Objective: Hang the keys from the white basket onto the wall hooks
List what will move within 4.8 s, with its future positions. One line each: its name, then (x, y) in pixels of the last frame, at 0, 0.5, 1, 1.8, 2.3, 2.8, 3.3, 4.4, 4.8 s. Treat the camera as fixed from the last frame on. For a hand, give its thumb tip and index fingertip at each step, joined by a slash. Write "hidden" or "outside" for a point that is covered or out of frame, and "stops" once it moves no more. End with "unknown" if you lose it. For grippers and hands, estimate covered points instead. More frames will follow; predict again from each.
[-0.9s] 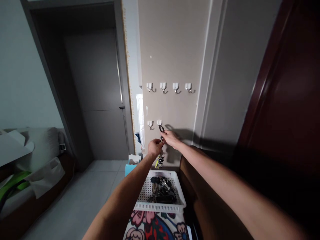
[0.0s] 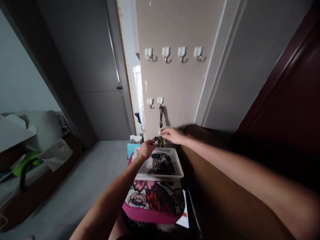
small key bunch with metal clip: (162, 162) (162, 162) (155, 163) (148, 159) (148, 159) (149, 160) (146, 162) (150, 142) (150, 132)
black key pouch: (165, 171) (165, 171) (163, 170) (172, 167) (168, 171) stops
left hand: (154, 147)/(155, 143) (155, 168)/(158, 164) (152, 159)/(153, 160) (144, 153)/(145, 155) (144, 156)/(145, 153) unknown
right hand: (162, 137)/(161, 136) (169, 173)/(168, 172) (167, 175)/(167, 173) (174, 165)/(174, 167) (159, 158)/(159, 158) (158, 158)/(156, 157) (153, 162)/(148, 161) (155, 139)/(154, 137) (154, 129)/(151, 128)

